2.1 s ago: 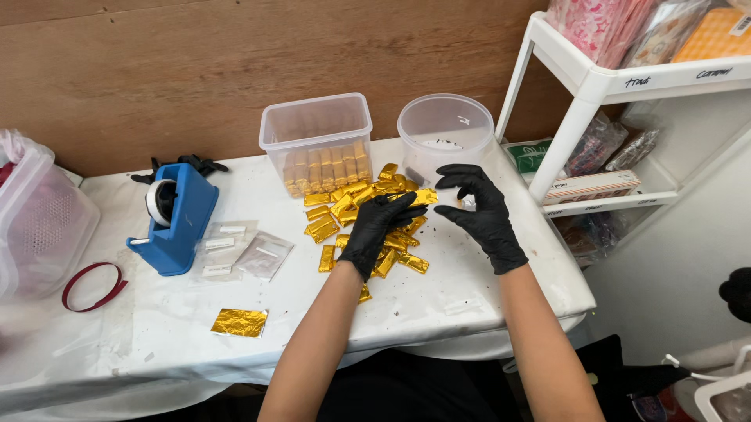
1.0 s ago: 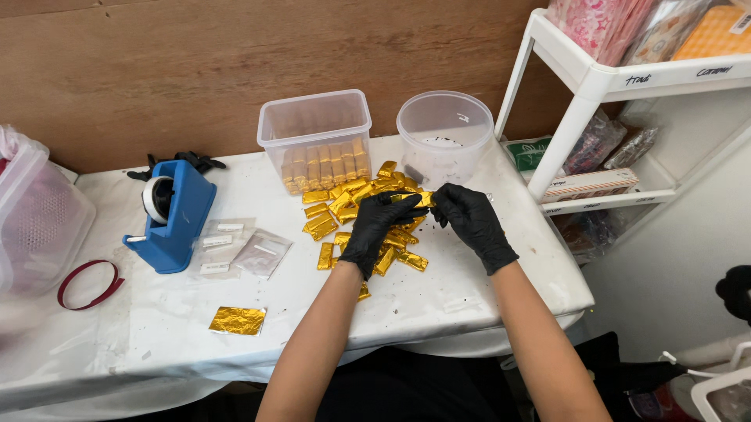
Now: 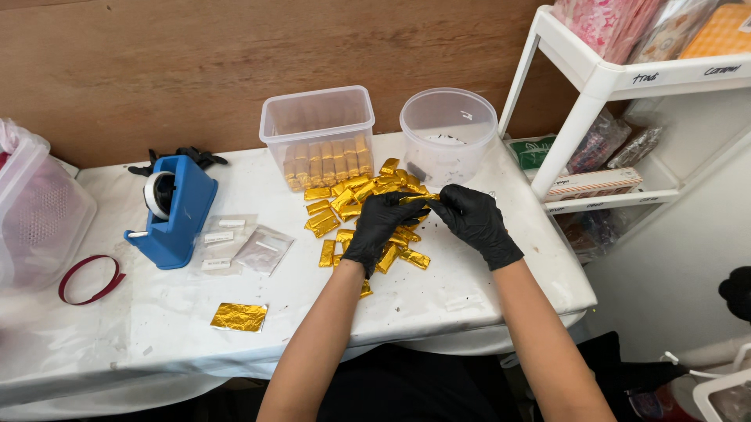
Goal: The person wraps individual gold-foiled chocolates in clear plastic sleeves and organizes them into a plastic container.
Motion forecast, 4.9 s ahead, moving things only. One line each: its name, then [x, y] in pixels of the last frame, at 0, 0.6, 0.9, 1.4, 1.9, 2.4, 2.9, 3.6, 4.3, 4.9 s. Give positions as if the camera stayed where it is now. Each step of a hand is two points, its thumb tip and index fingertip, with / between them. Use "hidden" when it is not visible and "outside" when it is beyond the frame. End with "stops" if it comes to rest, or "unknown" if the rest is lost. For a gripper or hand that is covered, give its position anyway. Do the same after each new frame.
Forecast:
left hand: [427, 203]/[420, 196] [427, 204]/[419, 199] [421, 204]/[419, 206] [427, 193]/[421, 191] [431, 200]/[427, 197] [426, 189]/[425, 190] [428, 197]/[424, 195] [416, 185]/[410, 187] [415, 189]/[410, 178] [395, 183]/[400, 172]
right hand: [433, 202]/[446, 200] [425, 211]/[437, 205] [417, 211]/[427, 204] [463, 170]/[455, 187] [434, 189]/[436, 198] [440, 184]/[437, 193] [430, 197]/[441, 201] [434, 189]/[432, 201] [439, 187]/[437, 200] [441, 188]/[435, 197]

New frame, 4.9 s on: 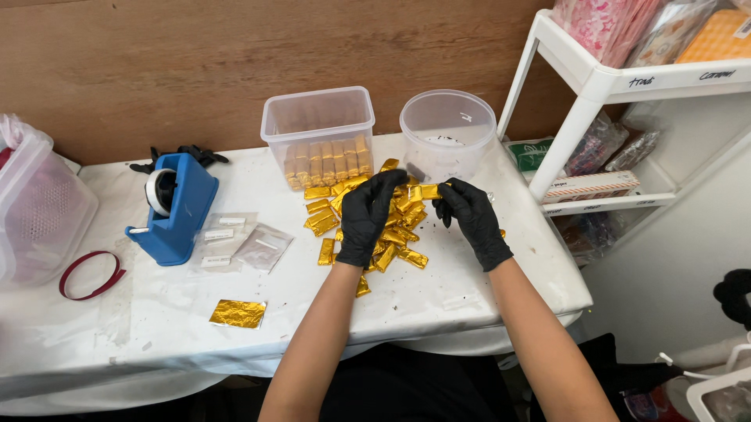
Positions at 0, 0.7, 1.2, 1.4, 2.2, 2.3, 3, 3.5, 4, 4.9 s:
left hand: [394, 179]/[400, 169] [414, 189]/[414, 196] [420, 192]/[412, 196] [433, 213]/[414, 160] [425, 198]/[423, 174] [419, 189]/[413, 153] [418, 177]/[427, 167] [425, 174]/[427, 163] [421, 185]/[426, 171] [424, 185]/[413, 177]
right hand: [441, 185]/[434, 195] [438, 189]/[431, 197] [439, 185]/[434, 194] [444, 183]/[437, 192] [440, 186]/[435, 195] [441, 186]/[433, 193] [435, 190]/[427, 191] [432, 192]/[426, 199] [420, 198]/[417, 210] [418, 201]/[417, 212]

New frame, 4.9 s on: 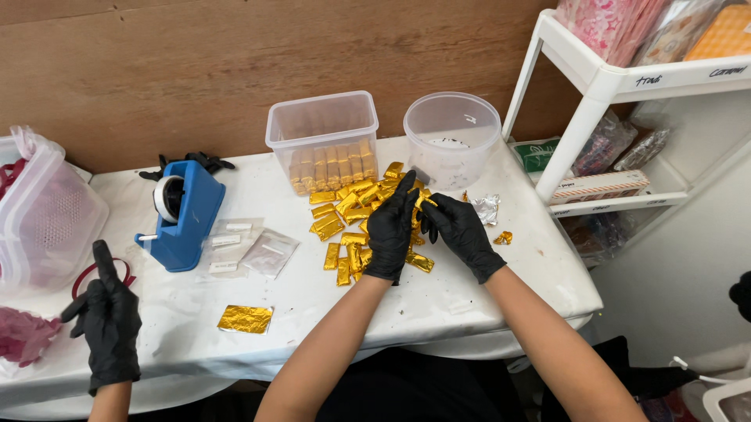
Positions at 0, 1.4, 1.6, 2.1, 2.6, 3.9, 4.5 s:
gold-wrapped chocolate bar: [422, 198] [421, 197] [423, 199] [415, 199] [422, 201] [382, 195] hidden
left hand: [426, 190]/[415, 182] [416, 193]/[411, 177] [419, 203]/[411, 179] [417, 209]/[404, 174] [424, 213]/[405, 177] [252, 221]/[242, 204] [284, 266]/[243, 242]
right hand: [420, 206]/[419, 217] [434, 199]/[436, 184] [430, 201]/[434, 184] [423, 218]/[436, 169] [425, 211]/[429, 185] [371, 198]/[374, 181] [277, 240]/[275, 228]

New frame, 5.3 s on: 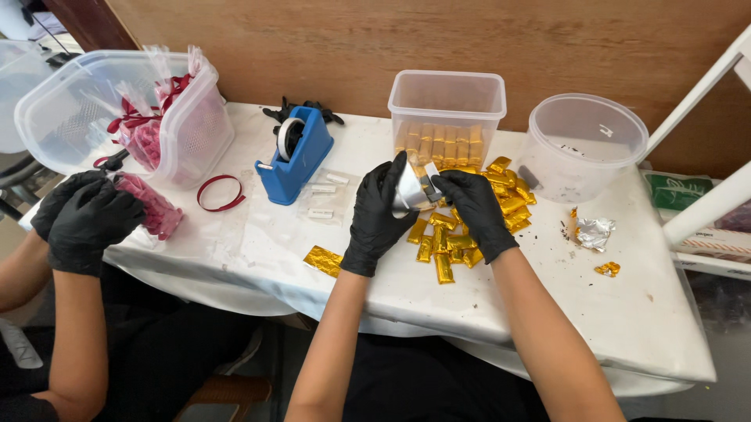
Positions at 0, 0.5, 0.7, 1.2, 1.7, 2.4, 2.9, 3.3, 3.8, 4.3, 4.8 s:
stack of silver foil sheets: [413, 188] [408, 194] [405, 196] [407, 198] [409, 196] [406, 194] [404, 189] [401, 191] [403, 192] [379, 178] [365, 209]
silver and gold foil wrapper: hidden hidden hidden hidden [416, 191] [423, 183] [430, 175] [432, 177] [434, 180] [470, 166] [460, 172]
left hand: [417, 210]/[402, 154] [414, 216]/[403, 157] [411, 219]/[400, 155] [414, 218]/[412, 162] [409, 214]/[407, 160] [409, 215]/[401, 161] [403, 211]/[389, 157] [404, 211]/[388, 156] [413, 211]/[391, 156] [382, 203]/[351, 164] [433, 192]/[401, 156]
right hand: [432, 178]/[434, 178] [424, 185]/[422, 179] [426, 193]/[417, 185] [419, 198]/[414, 179] [411, 198]/[417, 179] [429, 176]/[436, 173] [439, 166]/[445, 163] [442, 173]/[449, 166] [439, 175]/[447, 167] [474, 150]/[487, 154] [470, 165]/[474, 157]

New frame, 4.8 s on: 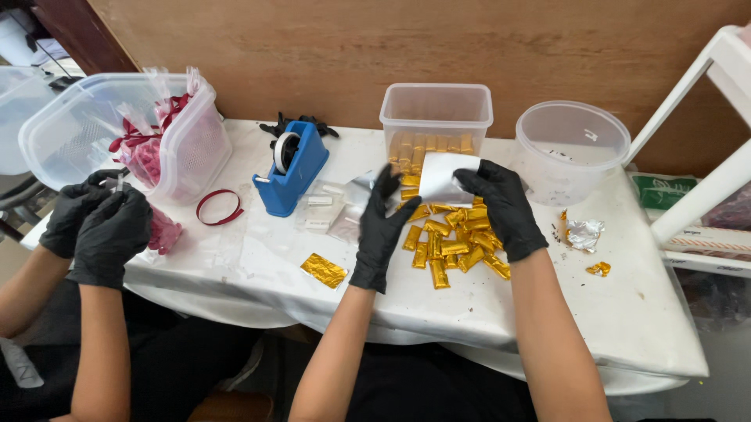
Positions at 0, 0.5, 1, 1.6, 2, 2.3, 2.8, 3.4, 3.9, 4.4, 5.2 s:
silver and gold foil wrapper: [448, 178] [501, 196] [535, 190] [504, 187] [492, 176] [491, 179] [501, 195] [505, 203] [507, 201] [508, 191] [508, 201]
dark chocolate piece: hidden hidden hidden hidden hidden hidden [578, 133] [531, 178] [511, 197] [512, 191] [509, 198]
left hand: [422, 198]/[391, 164] [519, 194]/[497, 165] [550, 190]/[521, 169] [524, 172]/[503, 171] [499, 158]/[480, 164] [499, 165]/[481, 167] [512, 178]/[497, 188] [502, 178]/[498, 190] [506, 175]/[501, 184] [523, 186]/[508, 177] [518, 196]/[506, 189]
right hand: [457, 171]/[461, 163] [504, 210]/[514, 183] [535, 204]/[551, 180] [547, 151]/[540, 141] [528, 162]/[530, 162] [533, 161]/[537, 164] [583, 127]/[590, 118] [524, 191]/[538, 175] [513, 205]/[520, 184] [521, 192]/[541, 155] [519, 199]/[523, 186]

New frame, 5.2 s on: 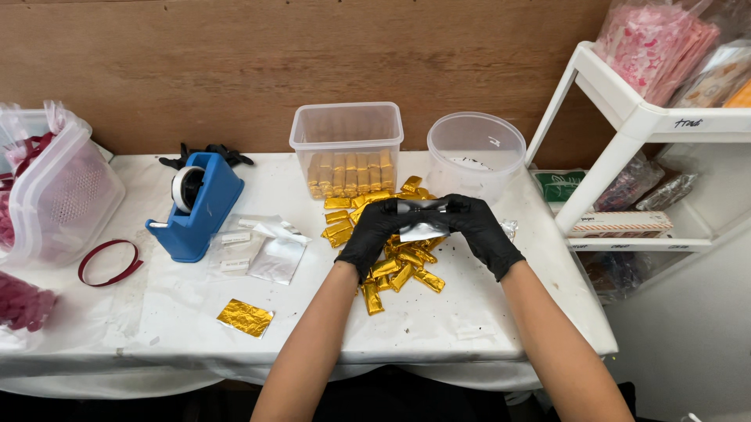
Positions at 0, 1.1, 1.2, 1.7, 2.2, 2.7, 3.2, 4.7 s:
left hand: [428, 214]/[418, 207] [420, 208]/[419, 197] [420, 209]/[418, 198] [411, 190]/[412, 191] [419, 210]/[413, 200] [428, 215]/[420, 203] [431, 216]/[422, 206] [427, 215]/[421, 190]

